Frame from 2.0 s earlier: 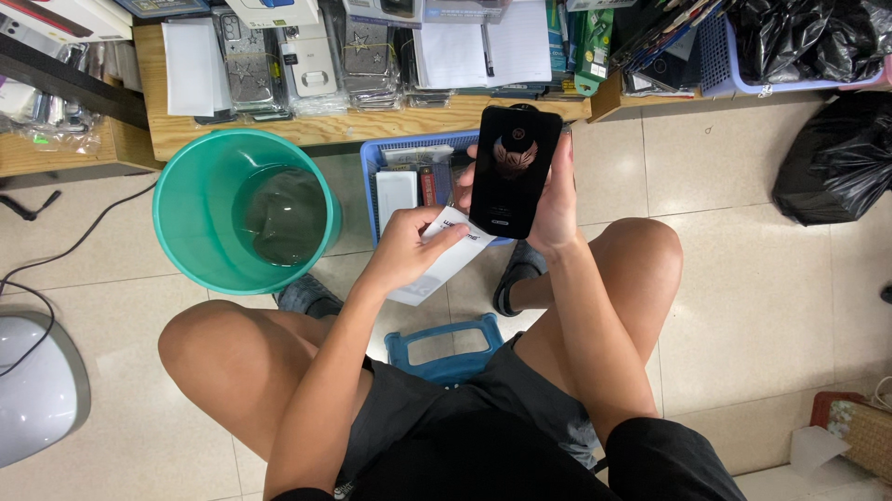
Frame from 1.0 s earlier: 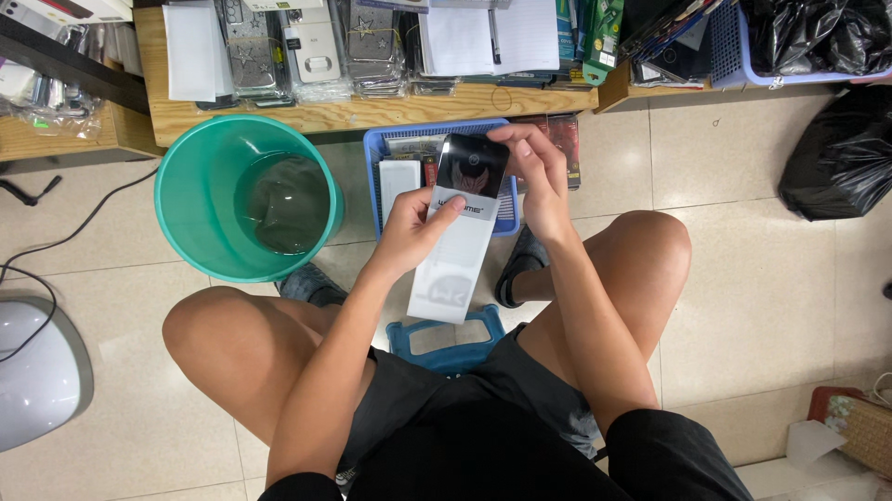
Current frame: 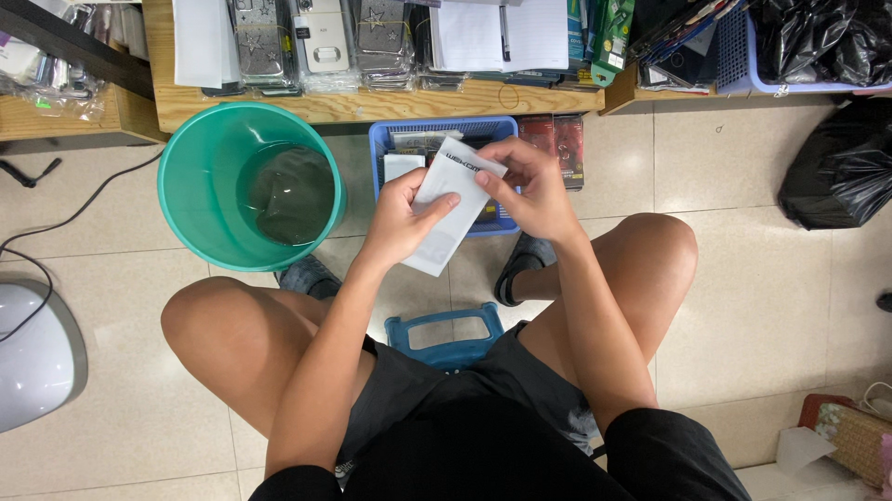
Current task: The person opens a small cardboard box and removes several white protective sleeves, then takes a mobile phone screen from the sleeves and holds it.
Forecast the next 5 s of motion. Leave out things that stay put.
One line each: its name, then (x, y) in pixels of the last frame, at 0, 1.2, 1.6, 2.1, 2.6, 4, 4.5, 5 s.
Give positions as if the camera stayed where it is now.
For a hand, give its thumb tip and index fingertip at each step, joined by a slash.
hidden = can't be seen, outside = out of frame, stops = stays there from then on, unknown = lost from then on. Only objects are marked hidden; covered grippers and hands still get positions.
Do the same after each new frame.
white protective sleeve: (449, 206) (484, 186) (474, 181) (478, 206) stops
white protective sleeve: hidden hidden hidden hidden (411, 133) (434, 182) stops
left hand: (459, 195)/(454, 190) (422, 170)/(410, 154) (415, 168)/(405, 153) (400, 172)/(392, 160) (412, 161)/(353, 122) (451, 214)/(442, 147) (439, 211)/(442, 150) (440, 214)/(450, 154)
right hand: (475, 175)/(475, 156) (495, 212)/(503, 204) (472, 195)/(474, 196) (431, 195)/(436, 198) (432, 173)/(440, 171) (480, 169)/(474, 163) (479, 178)/(475, 169) (479, 188)/(474, 188)

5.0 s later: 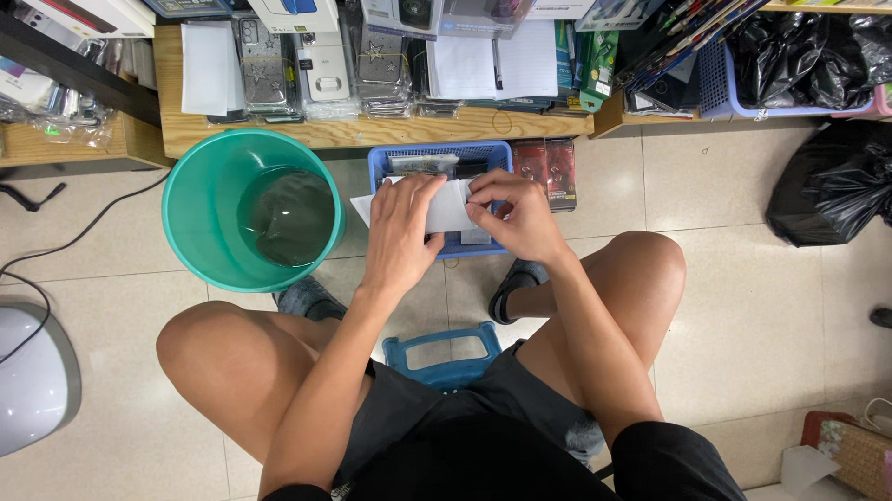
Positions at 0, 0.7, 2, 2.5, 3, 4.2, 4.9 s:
white protective sleeve: (424, 206) (449, 207) (462, 244) (463, 250) (454, 247) (384, 156) (399, 165)
black glass screen protector: hidden (485, 172) (529, 159) (524, 161) (593, 140) (423, 195) (436, 194)
left hand: (435, 232)/(444, 176) (456, 241)/(438, 173) (468, 228)/(473, 215) (469, 240)/(475, 212) (464, 244)/(464, 230) (388, 168)/(394, 178) (409, 171)/(411, 192)
right hand: (472, 207)/(468, 207) (499, 190)/(487, 146) (549, 184)/(511, 123) (547, 182)/(502, 129) (661, 134)/(598, 83) (455, 192)/(405, 208) (463, 180)/(417, 211)

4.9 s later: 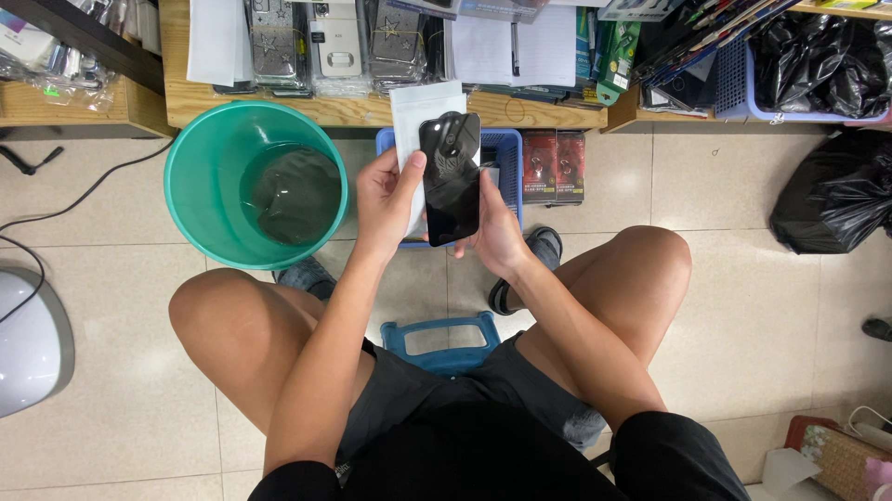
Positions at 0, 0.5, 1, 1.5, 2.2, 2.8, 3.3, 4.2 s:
white protective sleeve: (417, 146) (422, 154) (429, 155) (419, 151) (406, 144) (443, 168) (420, 155) (425, 162)
black glass screen protector: (452, 178) (452, 182) (455, 186) (452, 183) (445, 176) (464, 153) (442, 151) (447, 155)
left hand: (427, 153)/(426, 175) (439, 163)/(438, 176) (438, 168)/(439, 169) (430, 159)/(434, 167) (416, 148)/(420, 154) (433, 170)/(446, 162) (413, 167)/(414, 147) (425, 169)/(425, 155)
right hand: (481, 166)/(431, 195) (480, 168)/(440, 208) (482, 172)/(441, 210) (482, 169)/(443, 209) (482, 175)/(422, 203) (464, 180)/(485, 156) (471, 178)/(478, 150) (474, 178)/(478, 153)

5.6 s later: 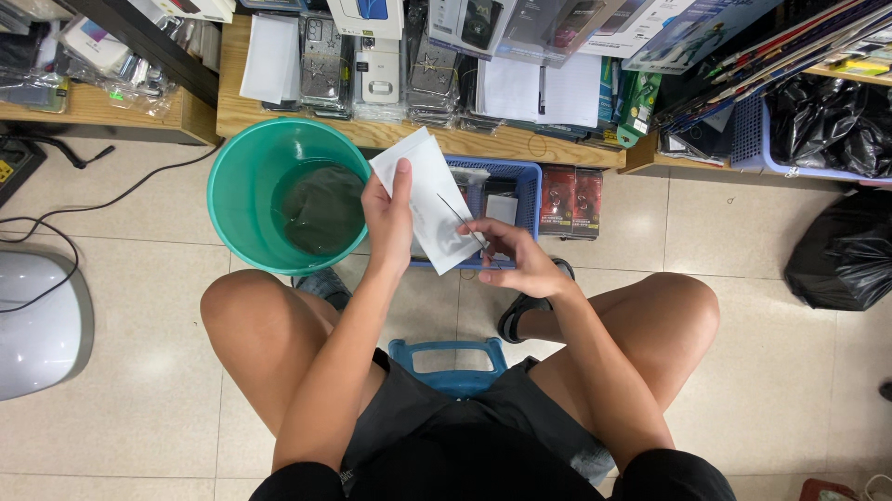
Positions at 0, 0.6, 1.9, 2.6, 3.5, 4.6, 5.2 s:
white protective sleeve: (429, 200) (438, 210) (514, 255) (528, 257) (507, 255) (492, 237) (486, 234)
black glass screen protector: (464, 223) (566, 179) (536, 178) (540, 185) (512, 204) hidden hidden
left hand: (407, 159)/(411, 160) (425, 165)/(427, 166) (505, 243)/(493, 254) (522, 245)/(505, 257) (510, 229)/(498, 243) (491, 217)/(485, 176) (475, 218)/(466, 176)
right hand: (479, 280)/(460, 230) (577, 217)/(544, 182) (583, 185)/(502, 180) (581, 205)/(510, 172) (578, 186)/(528, 169) (493, 224)/(494, 204) (494, 222)/(492, 202)

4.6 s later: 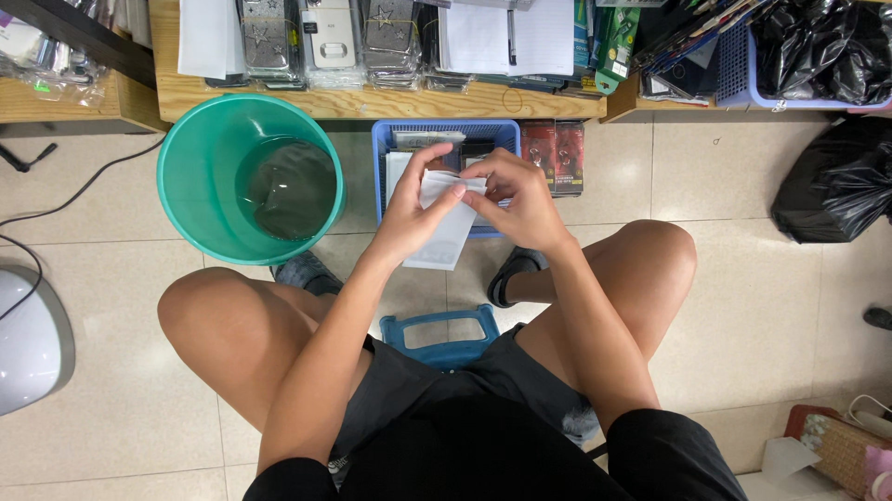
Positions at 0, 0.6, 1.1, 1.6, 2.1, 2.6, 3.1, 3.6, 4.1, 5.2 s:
white protective sleeve: (445, 220) (439, 214) (412, 170) (488, 177) (475, 184) stops
white protective sleeve: hidden hidden hidden hidden hidden hidden hidden (425, 167) (435, 185) (417, 182)
left hand: (461, 187)/(450, 142) (445, 188)/(430, 144) (396, 150)/(386, 135) (405, 153)/(400, 141) (414, 158)/(408, 147) (409, 158)/(405, 148) (411, 161)/(406, 148) (445, 153)/(393, 127) (445, 151)/(418, 126) (446, 167)/(408, 125)
right hand: (463, 194)/(462, 172) (465, 191)/(461, 170) (445, 208)/(446, 211) (505, 206)/(512, 194) (495, 215)/(505, 201) (431, 200)/(433, 199) (425, 195)/(427, 196) (439, 205)/(457, 207) (449, 250)/(451, 219) (427, 239)/(445, 237)

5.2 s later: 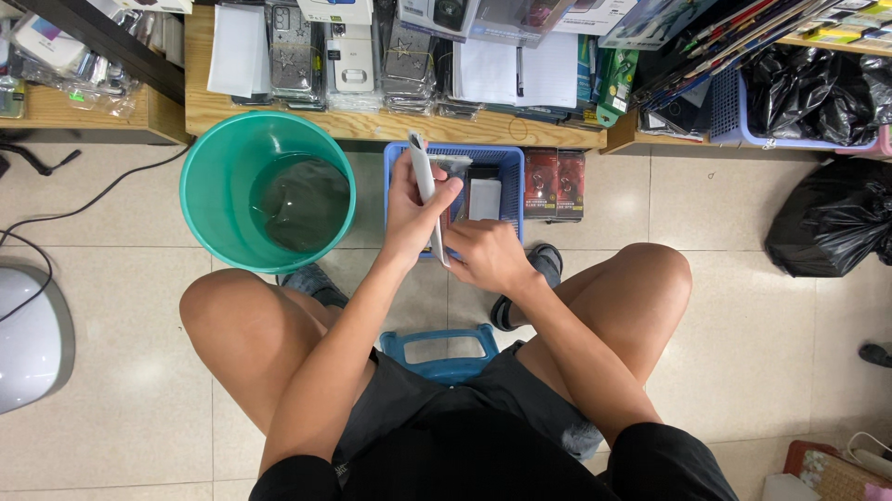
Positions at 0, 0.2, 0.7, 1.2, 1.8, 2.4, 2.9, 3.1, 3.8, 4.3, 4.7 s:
white protective sleeve: (428, 198) (418, 192) (419, 193) (417, 165) (448, 202) (469, 210) (436, 183) (444, 171) (433, 156) (430, 155) (436, 160)
black glass screen protector: hidden hidden hidden (422, 134) (503, 177) (577, 156) (520, 187) (481, 198) (459, 201) stops
left hand: (456, 184)/(422, 145) (442, 170)/(404, 138) (440, 171)/(409, 155) (456, 179)/(387, 126) (465, 225)/(452, 165) (495, 249)/(474, 168) (433, 177)/(425, 156) (450, 170)/(457, 167) (431, 168)/(433, 164) stops
right hand: (435, 251)/(452, 250) (437, 243)/(455, 243) (444, 240)/(461, 252) (466, 210)/(467, 223) (534, 159)/(525, 164) (629, 166)/(584, 101) (566, 172)/(493, 163) (521, 179)/(458, 183) (496, 178)/(428, 219) (490, 179)/(438, 194) (480, 186)/(477, 200)

